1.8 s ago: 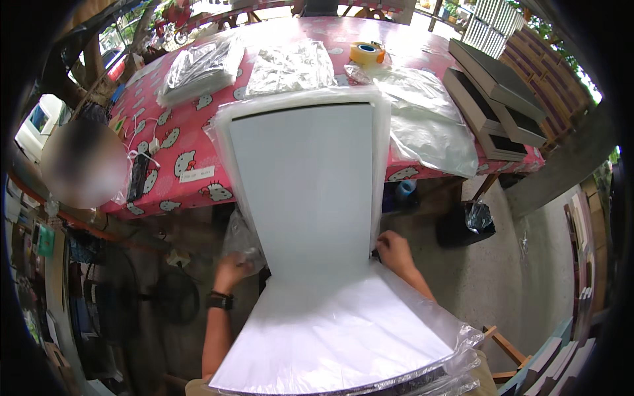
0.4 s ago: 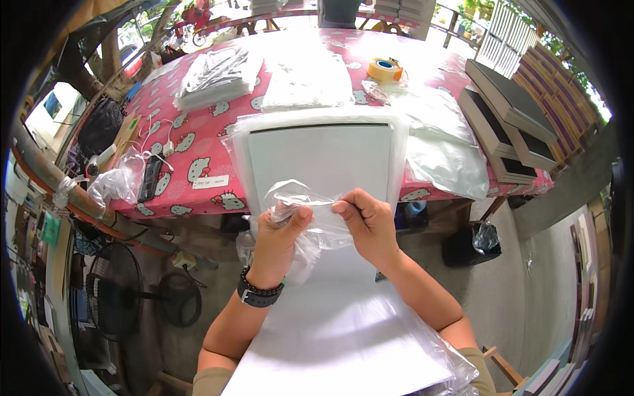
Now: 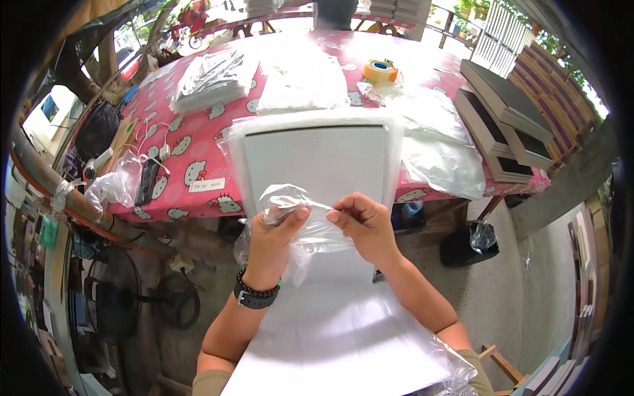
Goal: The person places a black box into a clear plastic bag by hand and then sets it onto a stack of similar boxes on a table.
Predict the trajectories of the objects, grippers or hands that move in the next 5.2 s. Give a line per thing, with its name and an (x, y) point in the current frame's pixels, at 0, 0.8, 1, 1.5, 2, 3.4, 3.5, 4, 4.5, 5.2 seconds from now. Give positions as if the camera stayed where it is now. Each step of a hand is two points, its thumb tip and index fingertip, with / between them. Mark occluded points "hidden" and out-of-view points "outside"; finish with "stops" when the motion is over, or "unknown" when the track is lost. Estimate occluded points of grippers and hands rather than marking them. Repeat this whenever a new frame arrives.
clear plastic sleeve: (302, 224) (346, 234) (399, 253) (322, 322) (330, 281) (325, 280) (334, 343) (352, 339) stops
clear plastic sleeve: hidden hidden hidden hidden hidden hidden hidden hidden (442, 159) (436, 144)
left hand: (305, 207)/(304, 212) (296, 216)/(303, 219) (251, 233)/(267, 235) (251, 270)/(274, 266) (184, 228)/(212, 224) (252, 277)/(254, 275) (261, 290)/(261, 284) (263, 280)/(260, 273) stops
right hand: (329, 217)/(335, 216) (327, 209)/(331, 213) (393, 178)/(387, 192) (337, 294)/(336, 287) (388, 277)/(363, 282) (388, 277)/(382, 273) (376, 282)/(372, 279) (403, 224)/(405, 222) (424, 160)/(423, 162) (457, 112)/(456, 117)

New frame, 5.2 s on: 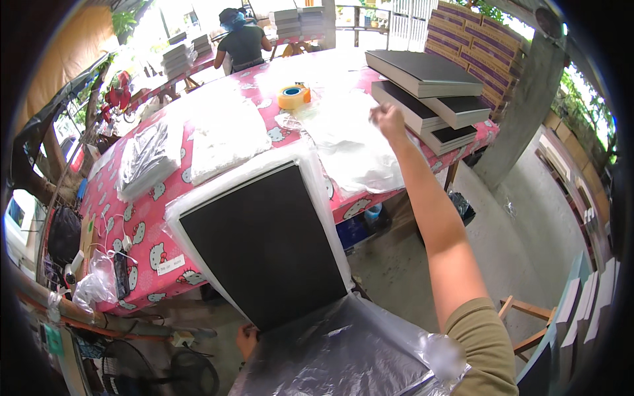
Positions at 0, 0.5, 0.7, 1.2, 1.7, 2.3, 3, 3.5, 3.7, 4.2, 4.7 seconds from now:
clear plastic sleeve: (362, 148) (297, 213) (279, 237) (236, 311) (226, 314) (229, 321) (309, 274) (249, 358) (245, 354) (283, 312) (246, 256)
clear plastic sleeve: hidden hidden hidden hidden hidden hidden (186, 343) (217, 317) (233, 304) (218, 304) (206, 303)
left hand: (252, 330)/(248, 325) (259, 307)/(240, 270) (271, 281)/(268, 272) (259, 263)/(262, 253) (250, 258)/(252, 252) (216, 272)/(245, 273) (123, 336)/(120, 323) (170, 321)/(178, 311) (161, 318)/(162, 305) (199, 331)/(220, 325) (184, 240)/(174, 219)
right hand: (371, 109)/(372, 114) (260, 303)/(260, 294) (259, 259)/(262, 250) (269, 255)/(278, 256) (273, 256)/(279, 259) (281, 261)/(278, 262) (350, 217)/(340, 209) (363, 364)/(355, 364) (359, 353)/(353, 356) (346, 219)/(337, 230) (306, 180)/(296, 162)

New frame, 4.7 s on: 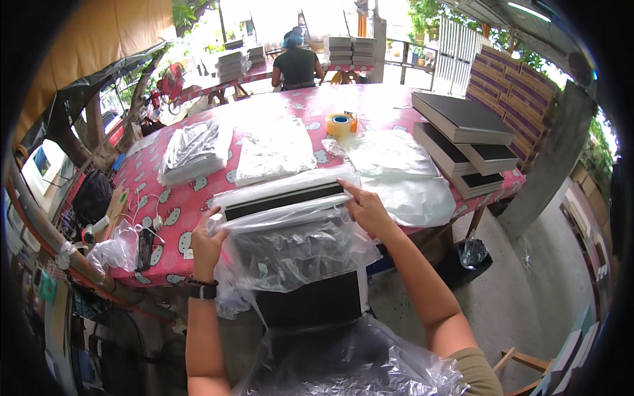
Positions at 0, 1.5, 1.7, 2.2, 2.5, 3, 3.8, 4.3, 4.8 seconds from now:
large open book with black and white pages: (312, 312) (311, 319) (311, 325) (314, 323) (310, 318) stops
clear plastic sleeve: (295, 247) (289, 263) (299, 294) (328, 374) stops
clear plastic sleeve: (230, 292) (237, 318) (237, 319) (235, 324) (212, 290) (242, 290) (280, 290) (285, 281) (274, 283)
left hand: (225, 230)/(220, 208) (246, 314)/(245, 313) (256, 342)/(258, 338) (230, 316)/(231, 313) (176, 260)/(178, 241) (290, 275)/(298, 253) (286, 270)/(292, 263) (286, 261)/(288, 262) (269, 259)/(285, 269)
right hand: (348, 201)/(342, 183) (376, 280)/(370, 277) (378, 307)/(373, 303) (381, 295)/(371, 290) (337, 358)/(321, 356) (300, 285)/(296, 277) (297, 268)/(298, 271) (299, 261)/(301, 261) (322, 246)/(317, 255)

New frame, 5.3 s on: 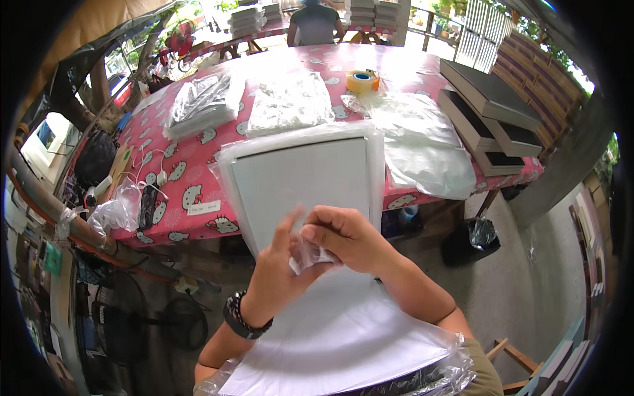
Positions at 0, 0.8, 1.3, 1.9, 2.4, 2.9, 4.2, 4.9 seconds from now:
clear plastic sleeve: (309, 252) (262, 288) (295, 186) (309, 215) (328, 346) (341, 354) (346, 344) (346, 344)
clear plastic sleeve: hidden hidden hidden hidden hidden (426, 158) (393, 181) (326, 246)
left hand: (320, 261)/(307, 228) (191, 237)/(210, 217) (233, 182)/(234, 156) (230, 246)/(236, 245) (271, 295)/(265, 291) (258, 334)/(291, 331) (299, 256)/(276, 212) (297, 216)/(306, 210)
right hand: (307, 235)/(312, 242) (385, 290)/(349, 288) (363, 159)/(361, 134) (387, 213)/(377, 206) (373, 278)/(374, 276) (361, 322)/(343, 323) (334, 224)/(337, 218) (319, 218)/(325, 222)

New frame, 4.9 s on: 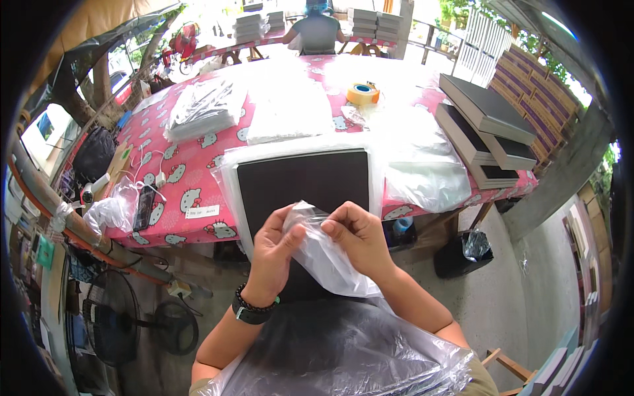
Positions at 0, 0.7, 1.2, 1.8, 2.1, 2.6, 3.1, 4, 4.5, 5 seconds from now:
clear plastic sleeve: (327, 252) (323, 265) (393, 234) (292, 306) (363, 295) (373, 285) (309, 196) (303, 244) (330, 349) (333, 356)
clear plastic sleeve: hidden hidden (180, 281) (258, 254) (263, 266) (258, 271) (234, 250) (214, 290) (236, 280) (236, 258)
left hand: (302, 220)/(310, 216) (266, 234)/(275, 241) (118, 272)/(120, 264) (199, 257)/(220, 256) (231, 319)/(256, 296) (229, 303)/(263, 303) (232, 186)/(231, 168) (233, 281)/(244, 271) (262, 303)/(252, 292) (246, 213)/(287, 205)
right hand: (323, 224)/(328, 228) (354, 237)/(338, 237) (424, 200)/(419, 196) (369, 341)/(354, 336) (418, 230)/(429, 263) (457, 210)/(425, 197) (375, 176)/(368, 158) (393, 248)/(384, 242) (377, 277)/(376, 270) (339, 306)/(337, 298)

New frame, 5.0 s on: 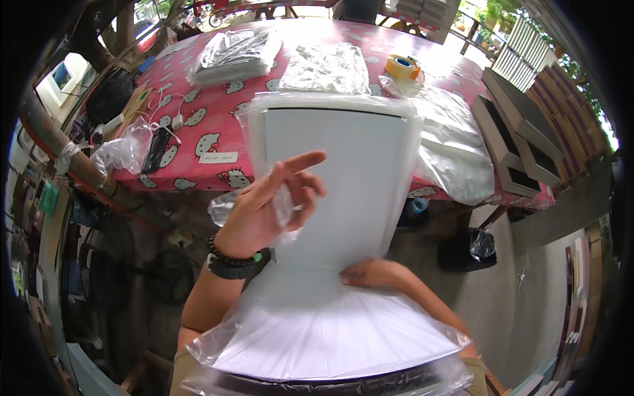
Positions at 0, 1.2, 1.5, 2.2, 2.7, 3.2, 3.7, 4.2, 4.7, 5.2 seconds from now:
clear plastic sleeve: (253, 208) (298, 224) (298, 222) (324, 213) (333, 224) (333, 239) (331, 240) (335, 234) (340, 225) (314, 235)
left hand: (273, 159)/(318, 157) (322, 198)/(323, 211) (319, 203)/(320, 214) (271, 201)/(289, 214) (330, 213)/(341, 194) (325, 216)/(327, 211) (322, 215)/(325, 215) (327, 218)/(330, 210) (300, 202)/(291, 201) (236, 179)/(260, 173)
right hand: (346, 277)/(345, 268) (338, 208)/(339, 215) (340, 209)/(342, 212) (382, 203)/(373, 198) (344, 201)/(343, 192) (337, 211)/(342, 209) (343, 207)/(344, 208) (342, 208)/(343, 213) (404, 179)/(397, 196) (391, 305)/(385, 291)

